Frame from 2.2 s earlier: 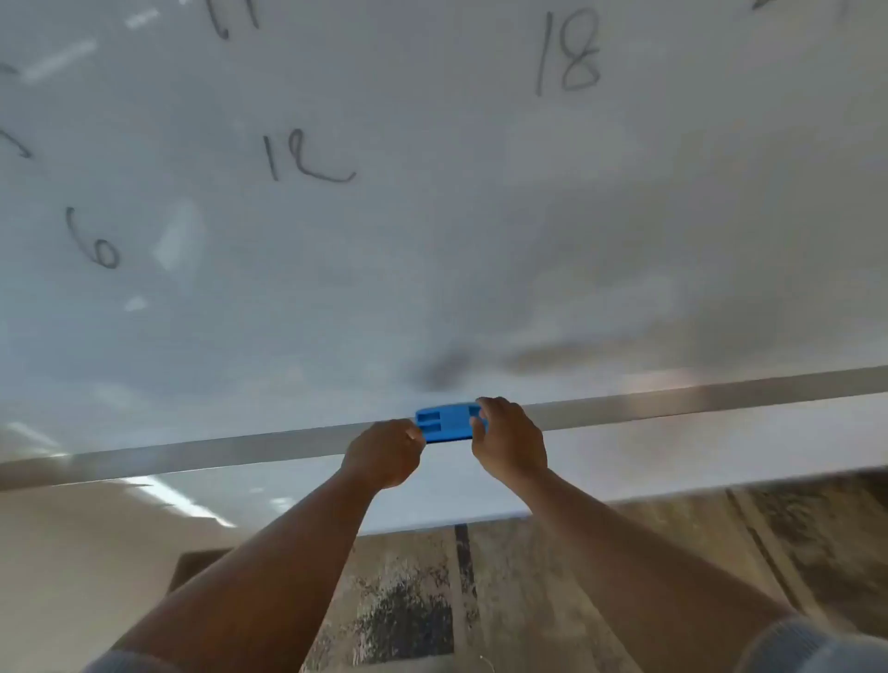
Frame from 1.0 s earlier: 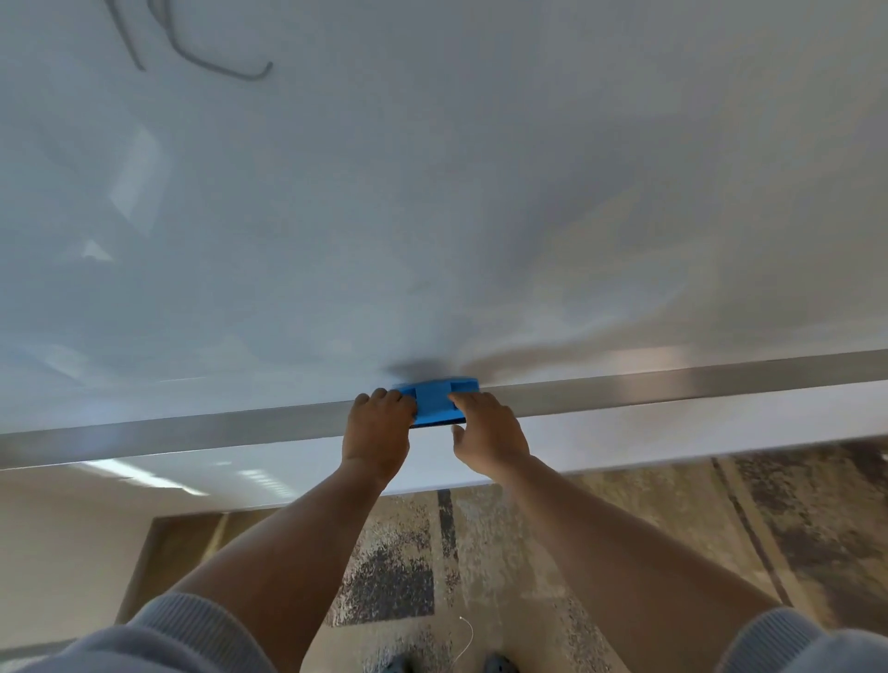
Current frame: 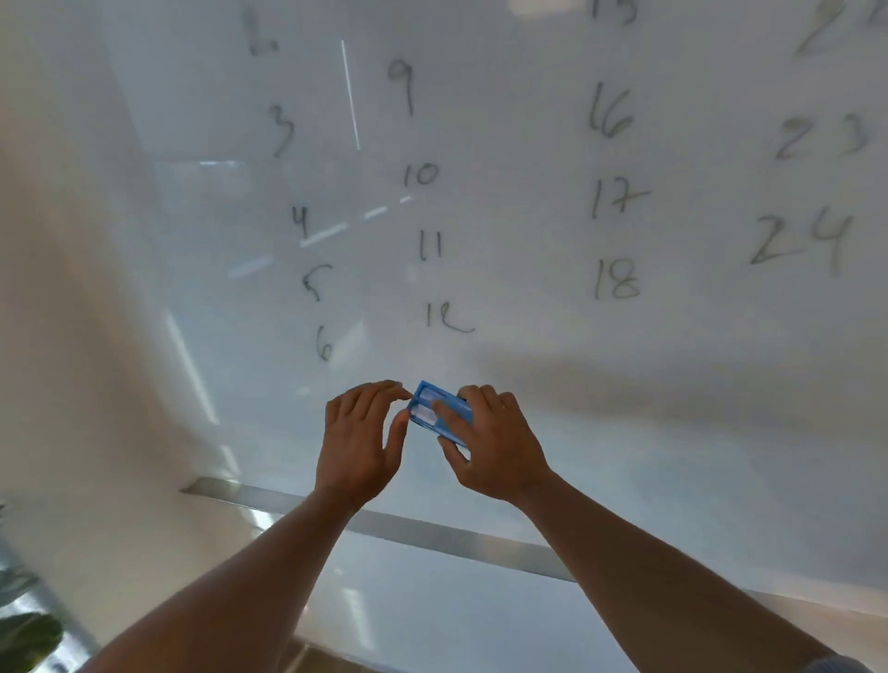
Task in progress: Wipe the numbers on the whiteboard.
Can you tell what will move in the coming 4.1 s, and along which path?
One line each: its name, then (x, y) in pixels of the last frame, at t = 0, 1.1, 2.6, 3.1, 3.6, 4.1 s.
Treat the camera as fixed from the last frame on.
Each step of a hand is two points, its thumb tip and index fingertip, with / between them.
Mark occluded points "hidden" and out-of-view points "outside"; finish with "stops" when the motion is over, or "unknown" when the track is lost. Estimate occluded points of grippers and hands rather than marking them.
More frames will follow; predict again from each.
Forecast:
blue whiteboard eraser: (451, 420) (289, 91) outside (233, 14) (228, 6) (242, 59)
left hand: (402, 414)/(404, 398) (232, 105)/(233, 69) (227, 80)/(206, 30) (229, 86)/(209, 36) stops
right hand: (441, 442)/(440, 405) (279, 112)/(285, 62) (226, 8)/outside (218, 25)/outside (210, 18)/outside (230, 71)/(245, 38)

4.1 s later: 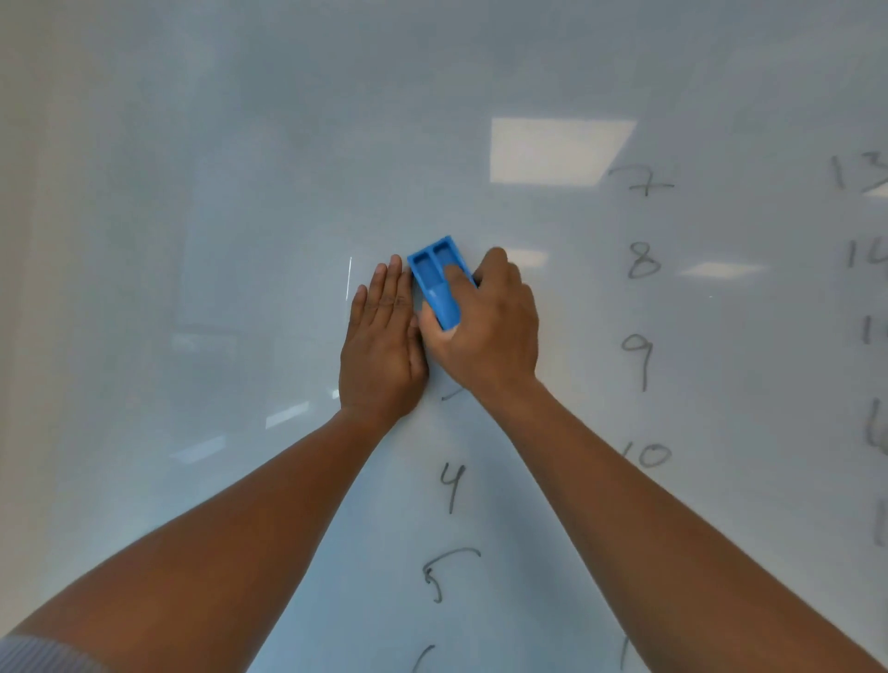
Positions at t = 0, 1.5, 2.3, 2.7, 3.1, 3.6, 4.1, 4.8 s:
blue whiteboard eraser: (451, 296) (500, 347) (444, 457) (493, 431) (504, 481) (468, 540) (452, 555) (464, 585)
left hand: (409, 318)/(402, 269) (391, 371)/(384, 321) (389, 381)/(383, 331) (387, 382)/(381, 333) (386, 393)/(380, 344) (382, 431)/(376, 383) (379, 458)/(375, 407) (377, 460)/(374, 411)
right hand: (432, 304)/(458, 277) (475, 338)/(507, 339) (416, 453)/(451, 426) (460, 420)/(499, 403) (474, 473)/(510, 450) (451, 543)/(471, 508) (434, 562)/(450, 524) (445, 590)/(452, 547)

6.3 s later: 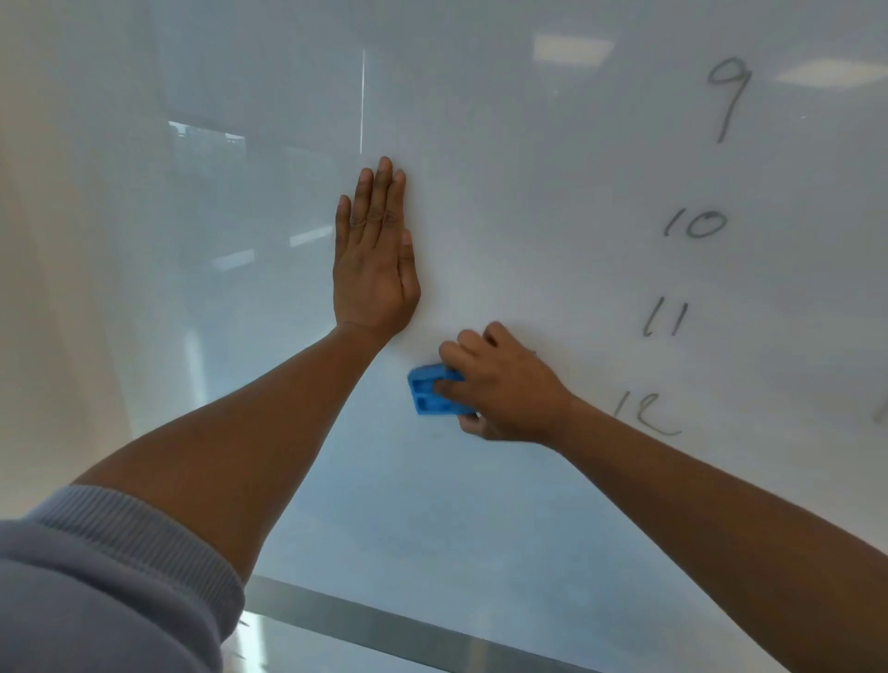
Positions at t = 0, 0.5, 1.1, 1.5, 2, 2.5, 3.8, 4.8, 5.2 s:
blue whiteboard eraser: (465, 389) (482, 427) (479, 388) (476, 410) (569, 139) (695, 20) outside (739, 63) (769, 17)
left hand: (396, 227)/(389, 171) (398, 226)/(388, 172) (398, 230)/(389, 174) (400, 234)/(388, 176) (448, 178)/(432, 111) (582, 47)/outside outside outside outside
right hand: (465, 410)/(452, 385) (480, 455)/(463, 431) (474, 413)/(459, 385) (469, 438)/(455, 409) (550, 162)/(564, 116) (666, 23)/outside outside (709, 55)/(754, 31) (733, 11)/outside

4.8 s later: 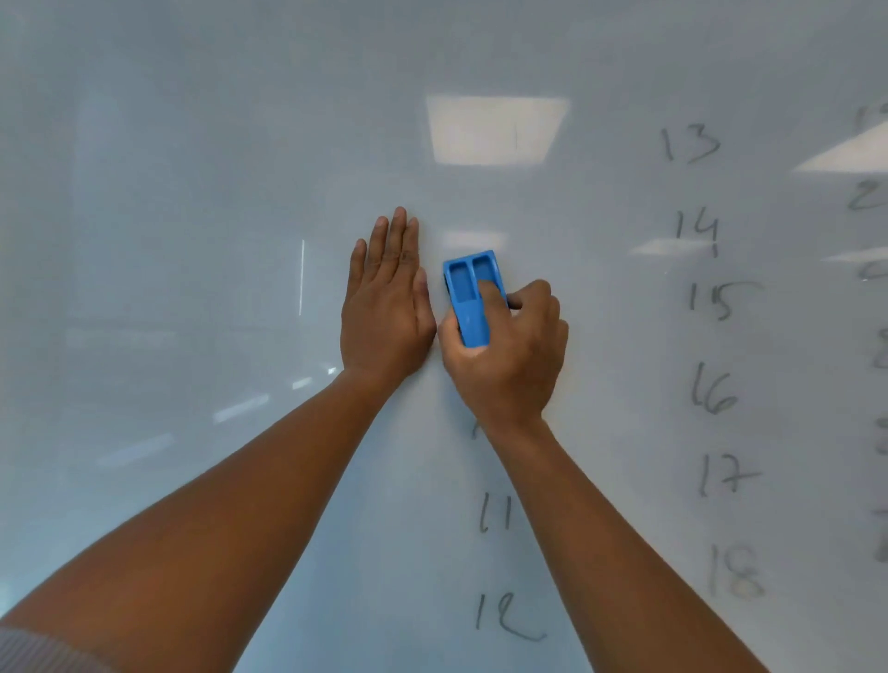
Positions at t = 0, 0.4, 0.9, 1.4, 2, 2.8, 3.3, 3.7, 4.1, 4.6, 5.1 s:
blue whiteboard eraser: (481, 316) (490, 290) (541, 357) (532, 433) (554, 460) (531, 457) (536, 589) (475, 585) (560, 606) (529, 640) (608, 565)
left hand: (414, 271)/(403, 218) (409, 274)/(398, 223) (403, 310)/(392, 259) (398, 343)/(387, 293) (397, 350)/(386, 301) (395, 362)/(383, 314) (391, 393)/(377, 346) (391, 398)/(375, 351) (396, 459)/(379, 412) (397, 463)/(380, 415) (481, 465)/(460, 414)
right hand: (458, 314)/(487, 296) (463, 289)/(496, 266) (513, 347)/(550, 329) (504, 424)/(541, 402) (525, 443)/(563, 426) (502, 445)/(538, 425) (506, 578)/(537, 551) (452, 586)/(476, 550) (531, 598)/(556, 565) (516, 650)/(522, 609) (578, 561)/(602, 525)

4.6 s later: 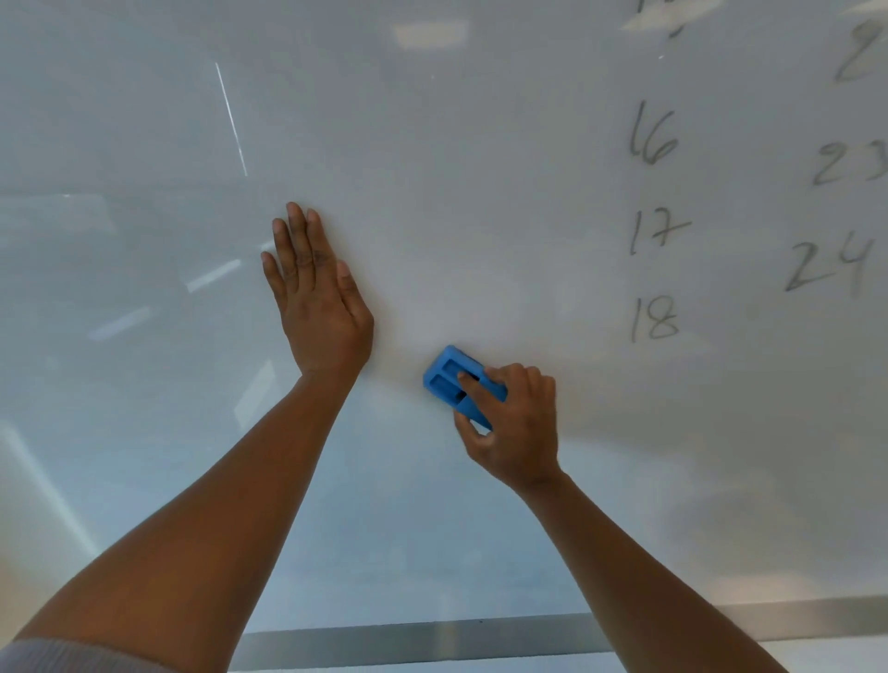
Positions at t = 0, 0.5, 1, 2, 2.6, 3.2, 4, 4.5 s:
blue whiteboard eraser: (475, 395) (540, 327) (661, 283) (699, 306) (707, 237) (680, 175) (703, 138) (726, 32)
left hand: (328, 263)/(297, 215) (412, 253)/(383, 202) (548, 241)/(527, 186) (564, 242)/(542, 188) (574, 157)/(566, 89) (574, 162)/(563, 92) (578, 153)/(562, 86) (569, 63)/outside
right hand: (464, 404)/(467, 374) (513, 328)/(535, 295) (629, 282)/(662, 252) (666, 299)/(703, 279) (675, 224)/(718, 209) (650, 163)/(693, 142) (676, 140)/(709, 106) (699, 34)/(736, 5)

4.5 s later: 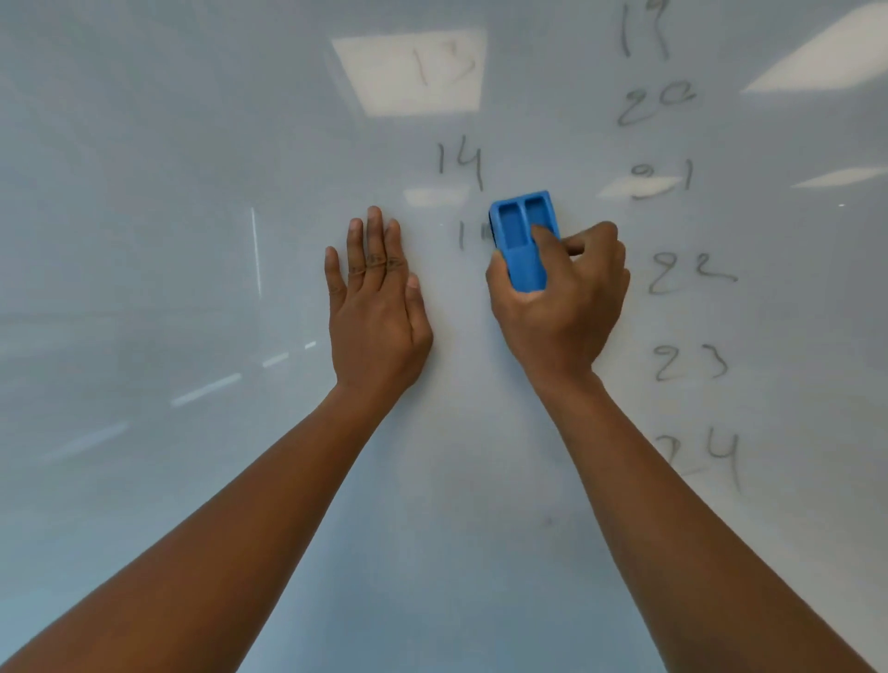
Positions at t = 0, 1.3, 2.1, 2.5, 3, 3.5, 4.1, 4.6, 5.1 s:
blue whiteboard eraser: (530, 260) (448, 104) (440, 107) (402, 80) (519, 60) (612, 26) (661, 53) (624, 93) (619, 103)
left hand: (403, 275)/(378, 218) (403, 265)/(383, 209) (401, 264)/(384, 209) (406, 259)/(383, 205) (481, 222)/(453, 165) (539, 190)/(522, 128) stops
right hand: (506, 261)/(535, 240) (420, 102)/(456, 86) (413, 109)/(449, 87) (371, 81)/(407, 57) (479, 45)/(522, 28) outside (632, 19)/(685, 2) (587, 78)/(631, 53) (583, 94)/(621, 73)

